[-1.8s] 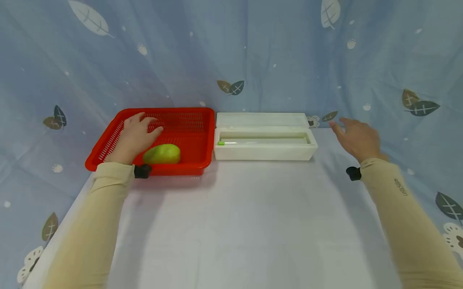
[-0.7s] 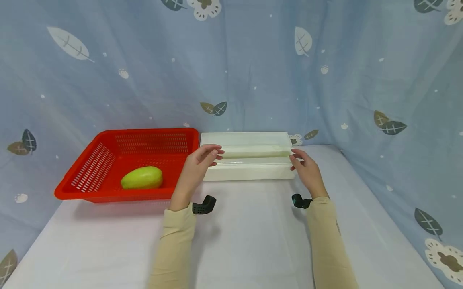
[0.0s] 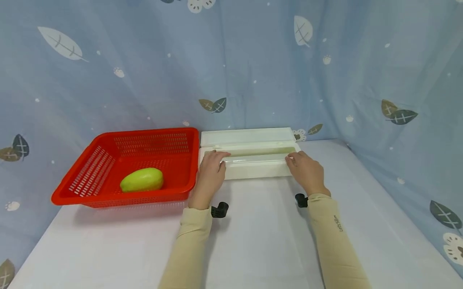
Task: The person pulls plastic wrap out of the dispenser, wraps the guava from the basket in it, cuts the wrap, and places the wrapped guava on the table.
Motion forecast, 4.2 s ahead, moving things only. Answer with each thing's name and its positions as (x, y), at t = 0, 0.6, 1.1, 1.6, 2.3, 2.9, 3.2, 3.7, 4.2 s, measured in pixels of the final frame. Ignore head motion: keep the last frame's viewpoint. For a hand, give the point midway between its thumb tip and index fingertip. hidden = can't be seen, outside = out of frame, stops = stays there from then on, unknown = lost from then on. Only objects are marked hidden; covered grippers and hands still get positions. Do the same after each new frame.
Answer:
left hand: (225, 158) (218, 165) (218, 161) (221, 162) (222, 161) (224, 160) (223, 159) (223, 158) (223, 156)
right hand: (288, 158) (279, 160) (272, 159) (268, 158) (264, 159) (266, 158) (268, 157) (272, 157) (274, 155)

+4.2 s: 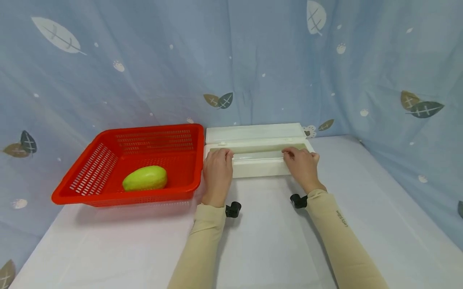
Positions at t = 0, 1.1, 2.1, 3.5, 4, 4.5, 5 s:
clear plastic wrap: (258, 155) (254, 155) (261, 151) (261, 151) (262, 150) stops
right hand: (283, 152) (263, 159) (294, 147) (294, 153) (296, 149) (299, 153) (305, 149)

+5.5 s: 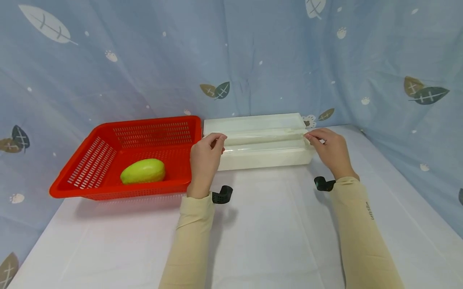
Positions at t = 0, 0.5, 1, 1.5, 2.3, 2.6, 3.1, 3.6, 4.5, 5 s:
left hand: (222, 136) (221, 137) (217, 132) (218, 130) (217, 130) (217, 130) (218, 131) (218, 138) (215, 136) (212, 133)
right hand: (307, 137) (306, 132) (308, 128) (304, 133) (299, 140) (297, 141) (306, 131) (314, 124) (318, 134) (318, 134)

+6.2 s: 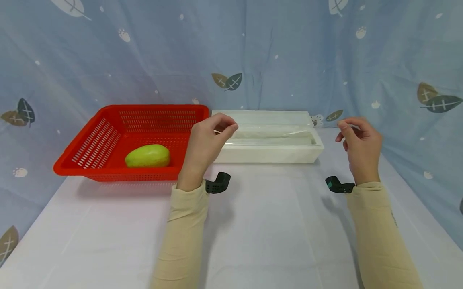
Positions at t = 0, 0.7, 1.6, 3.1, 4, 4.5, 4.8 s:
left hand: (234, 125) (231, 123) (220, 120) (216, 112) (214, 109) stops
right hand: (342, 122) (347, 121) (341, 123) (350, 116) (360, 112) (365, 111) (370, 111)

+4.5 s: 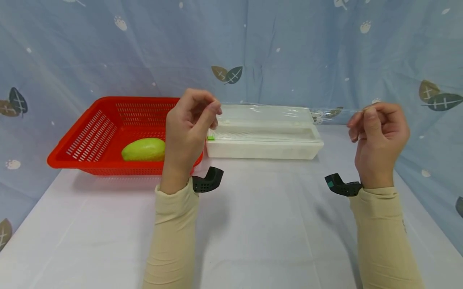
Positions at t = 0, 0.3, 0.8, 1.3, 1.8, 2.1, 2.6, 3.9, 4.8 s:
clear plastic wrap: (276, 120) (277, 119) (278, 119) (280, 119) (283, 131) (286, 150) (279, 172) (272, 183) (269, 185)
left hand: (215, 104) (214, 102) (210, 102) (211, 103) (224, 120) (234, 141) (230, 180) (231, 220) (227, 225)
right hand: (369, 109) (374, 108) (385, 109) (385, 113) (373, 120) (370, 139) (357, 179) (323, 207) (312, 219)

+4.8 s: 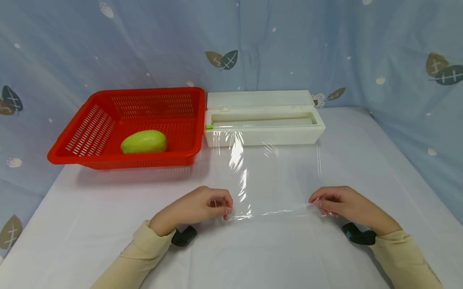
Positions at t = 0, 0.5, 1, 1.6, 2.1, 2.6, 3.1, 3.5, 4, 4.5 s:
clear plastic wrap: (269, 171) (269, 172) (269, 171) (274, 169) (277, 164) (276, 168) stops
left hand: (227, 213) (225, 217) (223, 218) (224, 203) (213, 184) (244, 237) (248, 223) (245, 226) (247, 220) (244, 220)
right hand: (315, 204) (316, 210) (319, 207) (345, 201) (369, 192) (358, 198) (353, 198) (354, 200) (356, 201) (353, 202)

